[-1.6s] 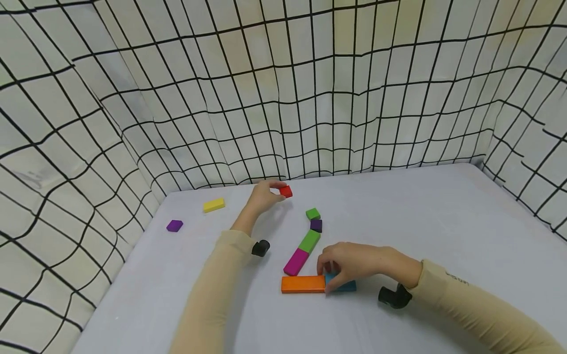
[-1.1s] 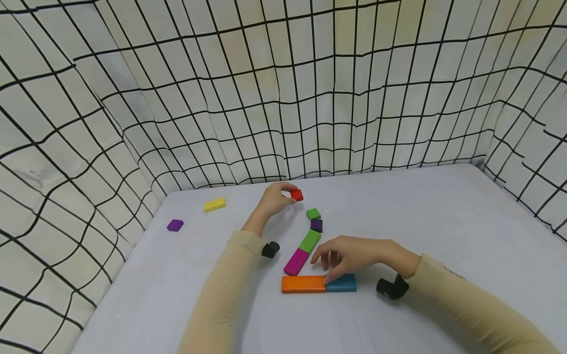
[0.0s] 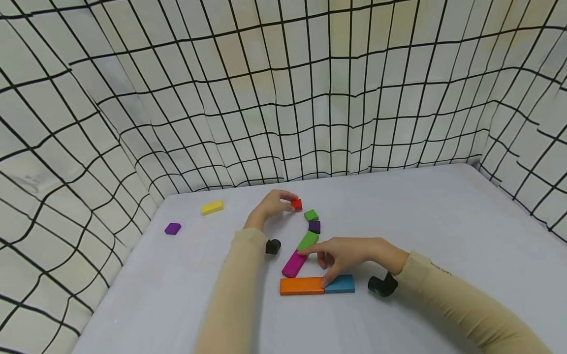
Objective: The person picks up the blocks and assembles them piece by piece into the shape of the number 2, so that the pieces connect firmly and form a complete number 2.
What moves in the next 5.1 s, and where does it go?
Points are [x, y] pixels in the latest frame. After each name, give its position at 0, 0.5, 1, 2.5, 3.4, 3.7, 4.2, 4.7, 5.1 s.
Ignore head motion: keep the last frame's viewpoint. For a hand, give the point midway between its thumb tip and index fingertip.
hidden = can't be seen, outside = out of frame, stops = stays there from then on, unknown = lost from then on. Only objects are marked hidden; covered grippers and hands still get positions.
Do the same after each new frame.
left hand: [284, 203] [289, 207] [289, 208] [291, 209] [277, 191] [265, 188] [238, 192] [212, 192] [204, 199]

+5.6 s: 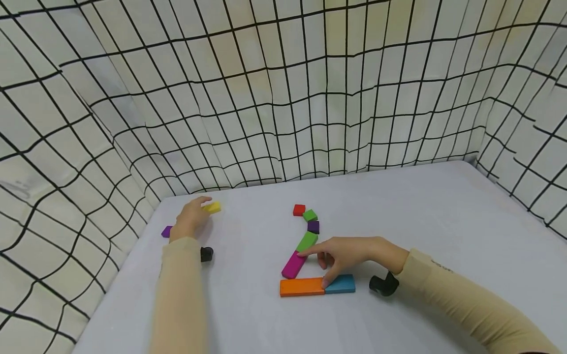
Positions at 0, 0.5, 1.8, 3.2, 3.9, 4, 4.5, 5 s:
yellow rectangular block: [213, 207] [211, 208] [212, 203] [226, 203] [247, 201] [251, 201] [264, 203] [274, 206]
left hand: [198, 205] [198, 207] [203, 202] [218, 201] [237, 201] [240, 202] [254, 204] [264, 206]

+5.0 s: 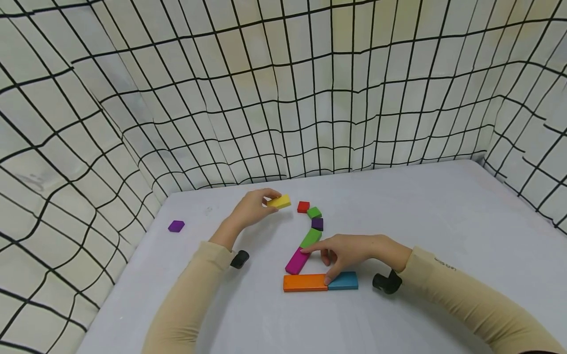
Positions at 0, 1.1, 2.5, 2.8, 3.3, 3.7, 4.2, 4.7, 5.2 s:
left hand: [269, 203] [272, 205] [274, 208] [276, 208] [276, 208] [276, 207] [273, 202] [262, 194] [239, 188]

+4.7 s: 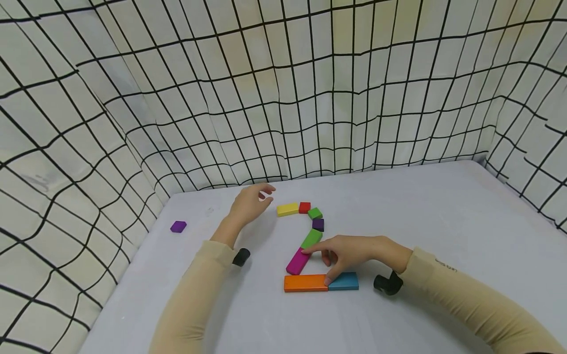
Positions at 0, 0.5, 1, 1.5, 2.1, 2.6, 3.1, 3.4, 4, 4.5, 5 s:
small bright purple block: [178, 226] [178, 226] [178, 226] [178, 226] [178, 226] [178, 226] [178, 226] [180, 224] [186, 215] [196, 204] [211, 198]
left hand: [263, 194] [240, 189] [213, 193] [196, 201] [175, 209] [168, 219] [167, 225] [168, 224] [176, 215] [186, 204] [201, 198]

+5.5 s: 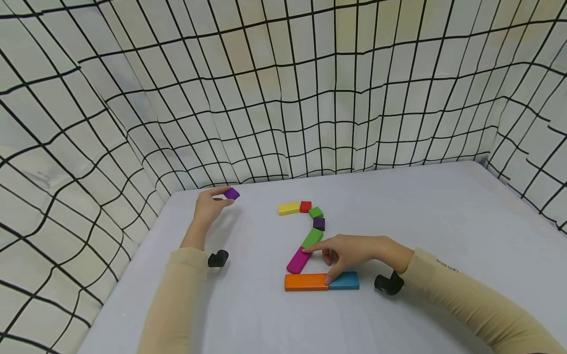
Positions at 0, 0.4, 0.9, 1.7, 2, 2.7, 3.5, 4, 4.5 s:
small bright purple block: [232, 195] [244, 194] [260, 198] [266, 203] [270, 207] stops
left hand: [221, 194] [233, 194] [249, 198] [255, 203] [259, 206] [259, 209] stops

